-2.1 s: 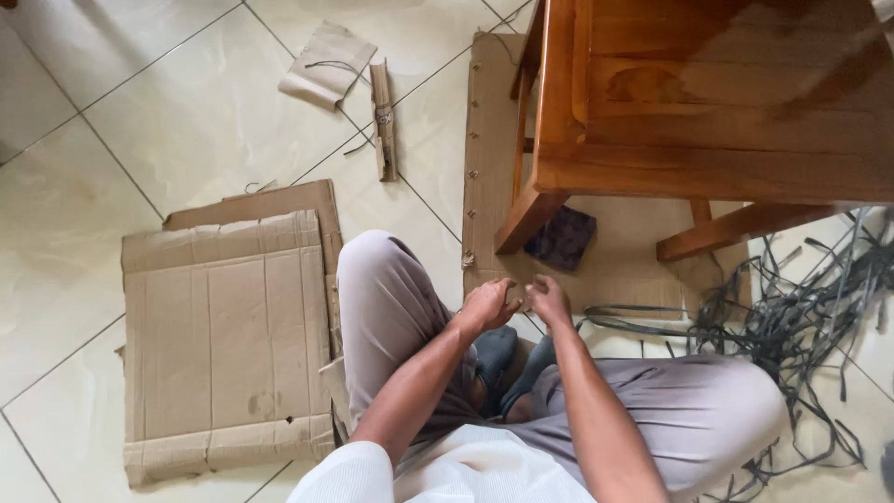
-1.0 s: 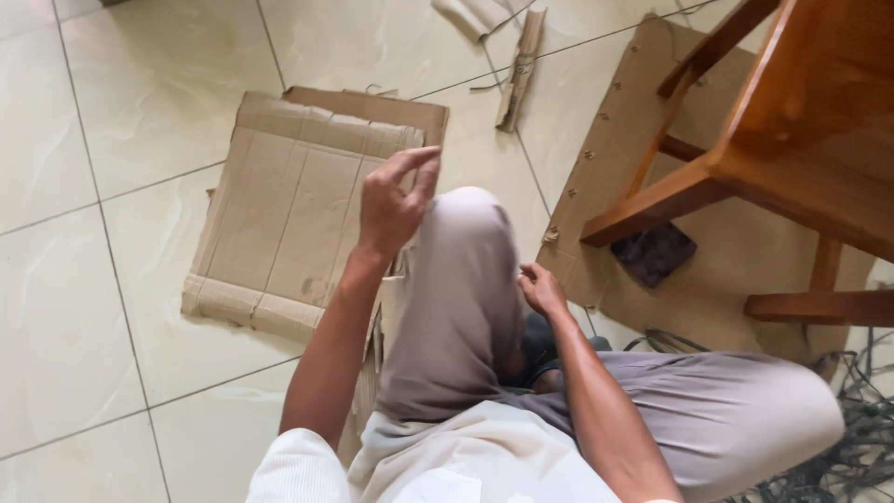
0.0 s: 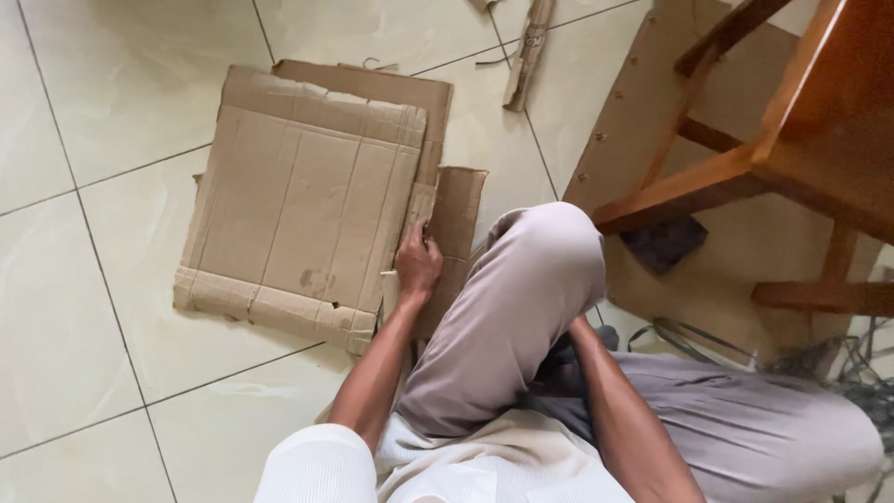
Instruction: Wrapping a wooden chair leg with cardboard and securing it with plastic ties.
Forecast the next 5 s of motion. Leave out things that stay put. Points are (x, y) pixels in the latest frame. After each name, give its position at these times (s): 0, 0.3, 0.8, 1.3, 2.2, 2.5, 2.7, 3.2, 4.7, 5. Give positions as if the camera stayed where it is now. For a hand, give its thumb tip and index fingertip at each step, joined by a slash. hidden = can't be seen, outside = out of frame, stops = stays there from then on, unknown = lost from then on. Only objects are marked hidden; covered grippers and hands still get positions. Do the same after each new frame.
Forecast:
small brown cardboard piece: (451, 231) (530, 202) (615, 248) (605, 250) (659, 210) (664, 209) (670, 208) (676, 197) (633, 220) (628, 229)
left hand: (429, 239)/(424, 217) (492, 222)/(494, 205) (585, 251)/(597, 256) (651, 190)/(627, 219) (672, 207)/(683, 160) (678, 213)/(702, 151) (673, 220)/(694, 169) (671, 216)/(691, 161) (613, 255)/(591, 232) (647, 299)/(634, 296)
right hand: (537, 283)/(540, 265) (549, 278)/(552, 260) (624, 283)/(664, 206) (649, 275)/(655, 261) (689, 221)/(737, 198) (691, 219)/(741, 208) (690, 224)/(739, 206) (681, 200)/(711, 191) (652, 229)/(719, 211) (665, 272)/(723, 252)

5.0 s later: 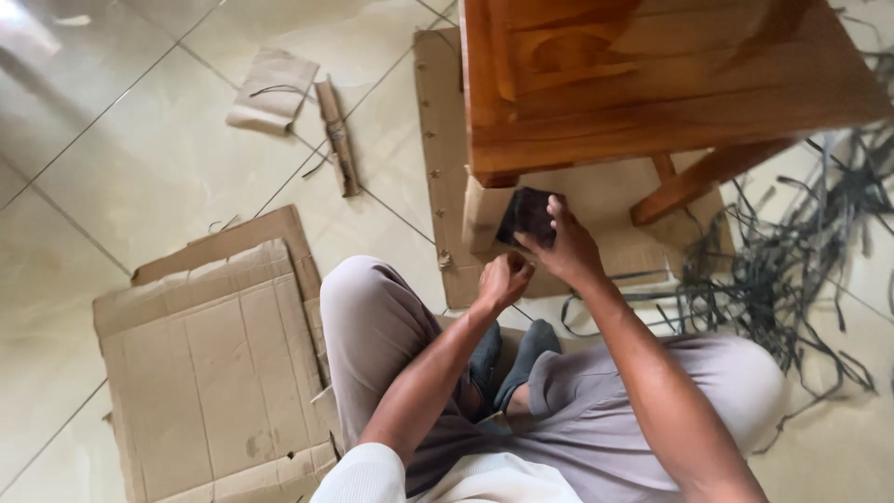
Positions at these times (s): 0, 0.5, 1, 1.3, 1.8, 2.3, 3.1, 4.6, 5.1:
tangled bundle of dark plastic ties: (782, 251) (782, 251) (782, 251) (782, 251) (782, 251) (782, 251) (782, 251) (807, 339) (817, 335)
left hand: (533, 264)/(526, 266) (584, 316)/(575, 314) (588, 345)/(584, 334) (582, 345)/(579, 332) (567, 347)/(566, 332) (563, 339)/(577, 318) (567, 362)/(569, 357) (558, 363)/(565, 340) (554, 371)/(562, 343)
right hand: (519, 238)/(555, 197) (593, 308)/(617, 286) (633, 340)/(659, 334) (640, 344)/(669, 341) (579, 343)/(580, 313) (553, 362)/(556, 344) (575, 349)/(586, 331) (667, 359)/(678, 352) (708, 368)/(716, 366)

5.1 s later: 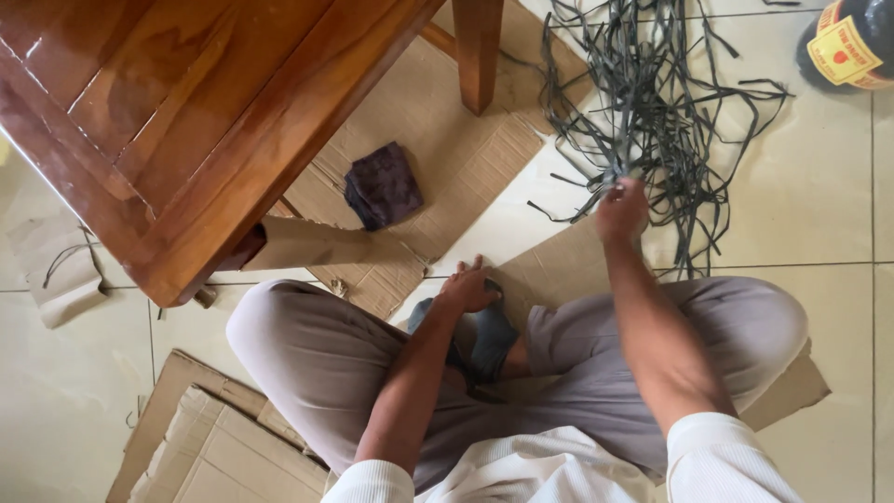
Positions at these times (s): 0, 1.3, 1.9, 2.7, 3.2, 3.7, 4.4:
dark plastic tie strip: hidden (548, 138) (490, 215) (474, 202) (462, 201) (351, 265) (265, 273)
tangled bundle of dark plastic ties: (650, 119) (604, 120) stops
left hand: (496, 299)/(489, 267) (492, 300)/(491, 269) (494, 300)/(490, 270) (480, 292)/(473, 270) (452, 269)/(442, 252) (337, 270)/(352, 256) (191, 295)/(219, 275)
right hand: (617, 187)/(624, 179) (557, 172)/(557, 159) (501, 230)/(506, 226) (480, 216)/(478, 187) (460, 176)/(460, 170) (377, 265)/(369, 261) (307, 256)/(324, 254)

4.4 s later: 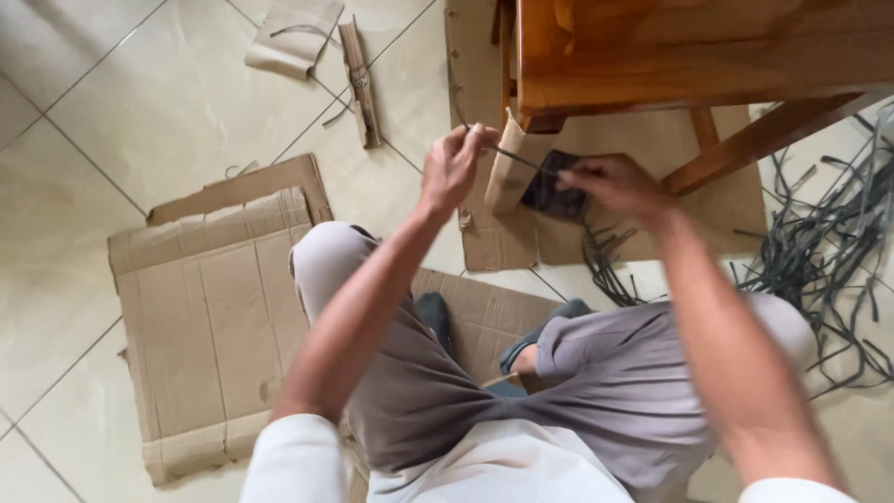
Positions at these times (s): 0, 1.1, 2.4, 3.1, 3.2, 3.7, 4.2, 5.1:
small brown cardboard piece: (515, 165) (506, 146) (500, 137) (501, 121) (500, 118) (478, 94) stops
dark plastic tie strip: (525, 161) (516, 138) (504, 130) (507, 128) (507, 127) (507, 132) (505, 134) (507, 145)
left hand: (479, 126)/(495, 132) (508, 142)/(506, 81) (497, 121)/(498, 128) (501, 134)/(497, 129) (501, 136)/(497, 130) (510, 146)/(503, 143) (507, 140)/(502, 147) (510, 161)/(511, 161)
right hand: (566, 177)/(561, 188) (527, 149)/(537, 127) (506, 139)/(516, 123) (530, 139)/(545, 143) (530, 139)/(545, 143) (536, 139)/(541, 142) (533, 157)/(531, 146) (502, 181)/(502, 177)

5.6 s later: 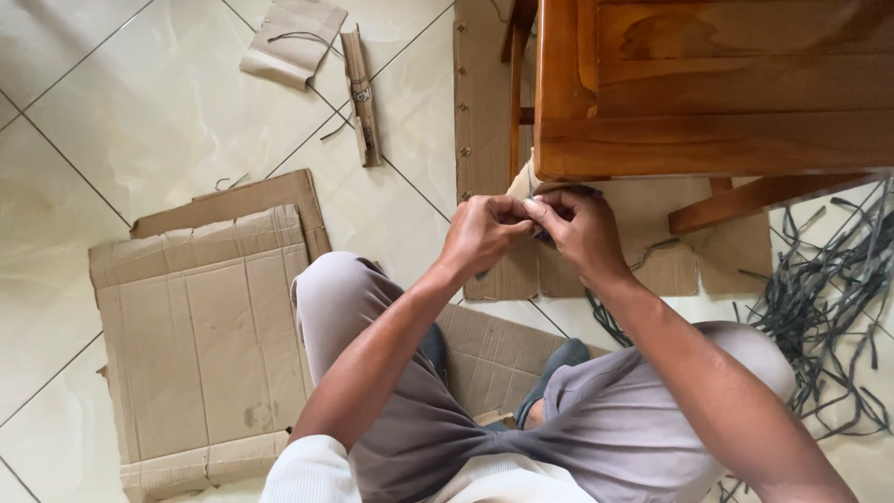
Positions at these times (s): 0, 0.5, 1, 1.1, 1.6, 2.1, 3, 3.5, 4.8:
left hand: (532, 223)/(530, 217) (527, 229)/(523, 218) (526, 240)/(524, 227) (522, 235)/(519, 225) (513, 228)/(509, 221) (512, 210)/(511, 200) (521, 191)/(527, 200) (519, 200)/(528, 191) (502, 156)/(508, 175)
right hand: (533, 204)/(532, 210) (543, 207)/(535, 215) (543, 212)/(537, 218) (542, 211)/(536, 218) (534, 214)/(535, 215) (521, 220)/(528, 217) (539, 206)/(540, 207) (535, 204)/(535, 201) (560, 218)/(551, 201)

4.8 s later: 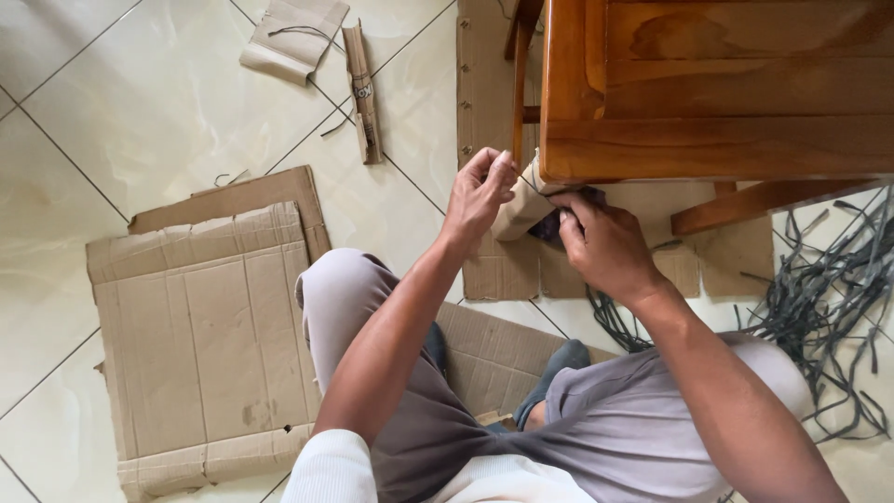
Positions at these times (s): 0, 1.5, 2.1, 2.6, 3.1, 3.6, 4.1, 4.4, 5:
left hand: (507, 154)/(512, 173) (490, 149)/(499, 169) (490, 145)/(498, 167) (502, 178)/(510, 195) (519, 186)/(517, 193) (507, 195)/(521, 174) (525, 200)/(535, 185) stops
right hand: (564, 217)/(555, 200) (565, 211)/(558, 200) (568, 210)/(561, 201) (555, 207)/(542, 196) (534, 206)/(537, 195) (537, 205)/(540, 194) (542, 205)/(547, 196) (541, 205)/(546, 195) (546, 198)/(560, 192)

